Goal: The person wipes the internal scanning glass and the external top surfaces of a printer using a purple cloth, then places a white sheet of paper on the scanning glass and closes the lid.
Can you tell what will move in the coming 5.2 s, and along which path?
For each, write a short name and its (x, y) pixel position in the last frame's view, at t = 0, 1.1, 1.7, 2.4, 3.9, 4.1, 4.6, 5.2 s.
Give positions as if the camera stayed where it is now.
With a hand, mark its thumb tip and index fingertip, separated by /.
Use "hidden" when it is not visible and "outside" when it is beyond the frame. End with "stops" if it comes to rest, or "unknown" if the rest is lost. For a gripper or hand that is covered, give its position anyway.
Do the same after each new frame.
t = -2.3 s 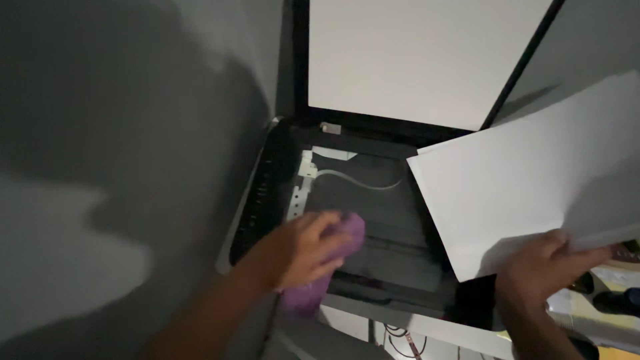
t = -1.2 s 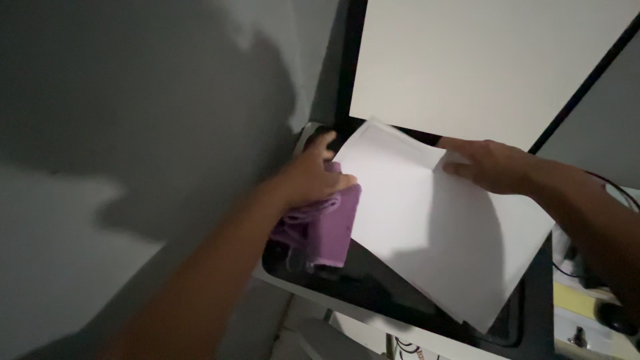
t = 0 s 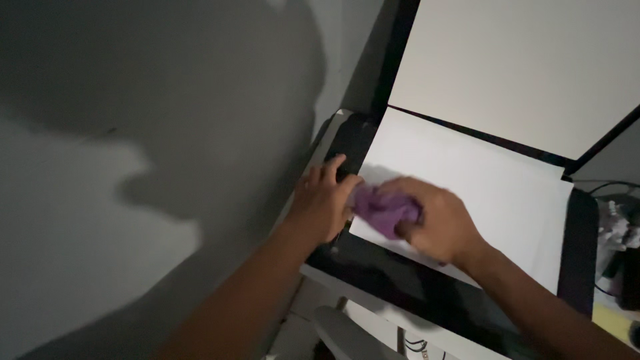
purple cloth: (385, 209) (369, 267) (391, 261) (375, 208) (550, 268) (553, 280) (549, 298) (547, 292)
white paper sheets: (468, 200) (468, 200) (468, 200) (468, 200) (453, 218) (457, 225) (453, 237) (453, 231)
left hand: (353, 211)/(355, 179) (348, 204)/(352, 180) (326, 210)/(329, 174) (325, 187)/(327, 177) (399, 227)/(380, 167) (400, 237)/(385, 174) (388, 255)/(379, 184) (431, 297)/(461, 238)
right hand: (400, 224)/(388, 189) (379, 302)/(350, 256) (391, 291)/(371, 274) (377, 202)/(361, 171) (521, 221)/(539, 241) (519, 236)/(543, 243) (509, 261)/(527, 212) (515, 256)/(527, 214)

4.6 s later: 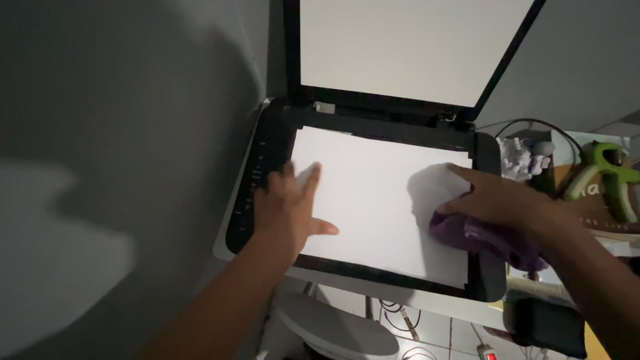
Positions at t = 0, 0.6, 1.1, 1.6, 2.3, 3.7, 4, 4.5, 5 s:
purple cloth: (480, 236) (474, 232) (472, 230) (467, 229) (476, 216) (490, 236) (490, 234) (485, 230) (498, 110)
left hand: (332, 237)/(310, 172) (377, 266)/(392, 204) (360, 263)/(383, 228) (363, 275)/(388, 231) (371, 212)/(373, 212) (356, 211)/(311, 161) (357, 210)/(310, 161) (354, 213)/(301, 169) (367, 95)/(347, 28)
right hand: (440, 213)/(450, 164) (440, 208)/(446, 166) (439, 212)/(446, 170) (438, 214)/(442, 173) (450, 210)/(453, 169) (474, 252)/(450, 182) (464, 243)/(448, 179) (466, 232)/(443, 174) (479, 118)/outside

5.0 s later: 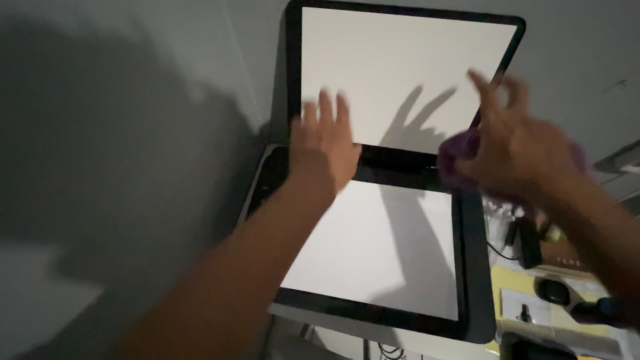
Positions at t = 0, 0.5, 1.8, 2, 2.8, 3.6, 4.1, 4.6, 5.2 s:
purple cloth: (470, 163) (474, 137) (492, 100) (492, 98) (518, 64) (399, 241) (404, 236) (425, 230) (420, 241)
scanner lid with white backing: (398, 82) (403, 81) (395, 82) (392, 82) (400, 145) (378, 244) stops
left hand: (357, 148)/(338, 94) (361, 113)/(363, 86) (382, 57)/(398, 1) (385, 61)/(393, 15) (428, 130)/(404, 112) (368, 307)/(353, 283) (415, 276)/(376, 209) (448, 249)/(410, 163) (430, 249)/(416, 178)
right hand: (454, 170)/(480, 73) (458, 141)/(477, 47) (472, 97)/(500, 23) (472, 99)/(505, 21) (475, 58)/(483, 51) (373, 255)/(380, 204) (388, 223)/(396, 204) (435, 217)/(421, 209) (463, 242)/(498, 240)

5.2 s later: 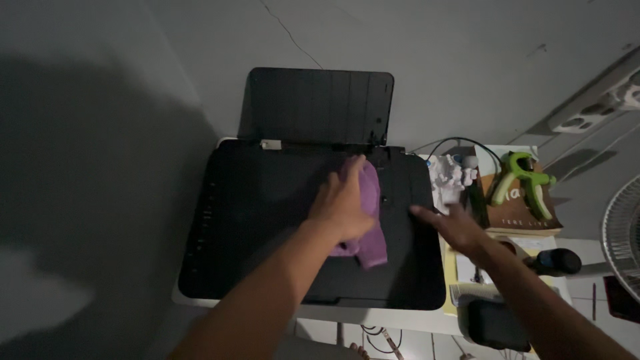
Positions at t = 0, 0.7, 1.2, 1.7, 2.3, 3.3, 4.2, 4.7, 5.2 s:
purple cloth: (364, 215) (374, 228) (392, 234) (394, 222) (396, 202) (397, 180) (380, 162) (368, 103) (346, 69)
black Canon printer: (315, 224) (315, 224) (318, 217) (319, 203) (325, 193) (313, 183) (307, 182) (307, 171) (313, 144)
scanner lid with white backing: (325, 224) (325, 224) (328, 215) (329, 199) (330, 186) (319, 170) (306, 154) hidden hidden
left hand: (373, 222)/(356, 153) (380, 244)/(382, 174) (388, 319)/(428, 221) (372, 285)/(434, 228) (374, 242)/(443, 221) (359, 230)/(422, 180) (343, 214)/(400, 161) (337, 169)/(380, 102) (329, 119)/(367, 65)
right hand: (412, 211)/(448, 205) (425, 213)/(426, 237) (430, 204)/(421, 238) (429, 185)/(424, 225) (437, 180)/(430, 232) (387, 249)/(435, 161) (396, 227)/(413, 166) (394, 171)/(406, 140) (388, 136)/(407, 116)

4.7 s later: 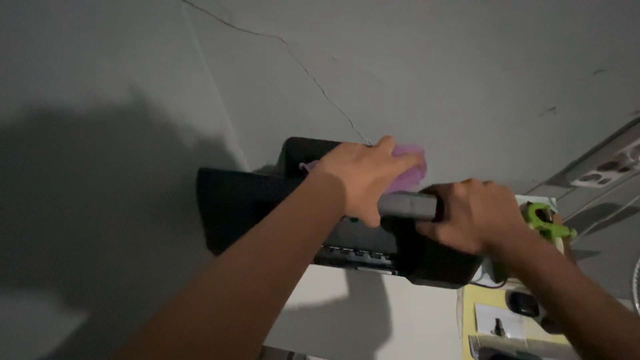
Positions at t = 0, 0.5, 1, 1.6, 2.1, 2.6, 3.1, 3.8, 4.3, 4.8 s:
purple cloth: (398, 168) (378, 137) (381, 135) (384, 129) (353, 172) (361, 225) (365, 224) (373, 211) (359, 212) (391, 190)
black Canon printer: (340, 225) (345, 199) (346, 199) (347, 202) (355, 208) (353, 211) (355, 209) (354, 215) (355, 212) (350, 210)
left hand: (367, 225)/(409, 167) (361, 179)/(397, 134) (359, 176)/(390, 135) (381, 180)/(392, 125) (360, 150)/(347, 122) (344, 248)/(329, 220) (328, 243)/(332, 231) (337, 231)/(338, 226) (323, 249)/(337, 242) (332, 244)/(335, 235)
right hand: (421, 230)/(431, 201) (414, 195)/(431, 178) (415, 192)/(429, 179) (408, 193)/(419, 161) (353, 220)/(367, 158) (398, 230)/(367, 199) (404, 218)/(357, 200) (417, 221)/(367, 186) (384, 234)/(361, 183) (422, 205)/(407, 163)

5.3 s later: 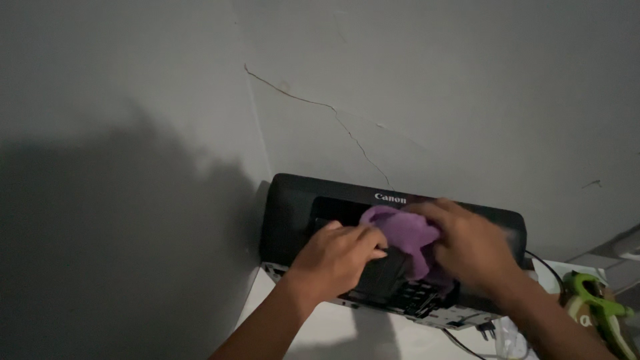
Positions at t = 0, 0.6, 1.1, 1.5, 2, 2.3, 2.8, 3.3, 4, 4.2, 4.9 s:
purple cloth: (408, 235) (406, 240) (410, 221) (424, 203) (400, 255) (427, 236) (417, 262) (418, 269) (361, 250) (349, 247) (360, 235)
black Canon printer: (392, 250) (392, 254) (387, 245) (386, 248) (395, 244) (391, 236) (382, 240) (382, 244) (388, 244) (383, 238) (389, 240)
scanner lid with white backing: hidden hidden hidden hidden (395, 183) (391, 164) (380, 167) (380, 172) (383, 170) (377, 165) (384, 168)
left hand: (382, 255)/(374, 250) (385, 247)/(376, 241) (383, 236)/(367, 230) (385, 238)/(368, 230) (370, 274)/(357, 270) (361, 233)/(357, 215) (368, 264)/(364, 232) (371, 271)/(363, 237) (366, 234)/(361, 217) (353, 250)/(350, 222) (361, 260)/(357, 223)
right hand: (431, 248)/(413, 204) (384, 271)/(378, 230) (400, 250)/(395, 231) (427, 186)/(428, 195) (406, 270)/(403, 234) (433, 230)/(440, 213) (431, 264)/(415, 236) (436, 281)/(419, 248) (383, 281)/(401, 231) (391, 297)/(389, 246) (444, 254)/(445, 215)

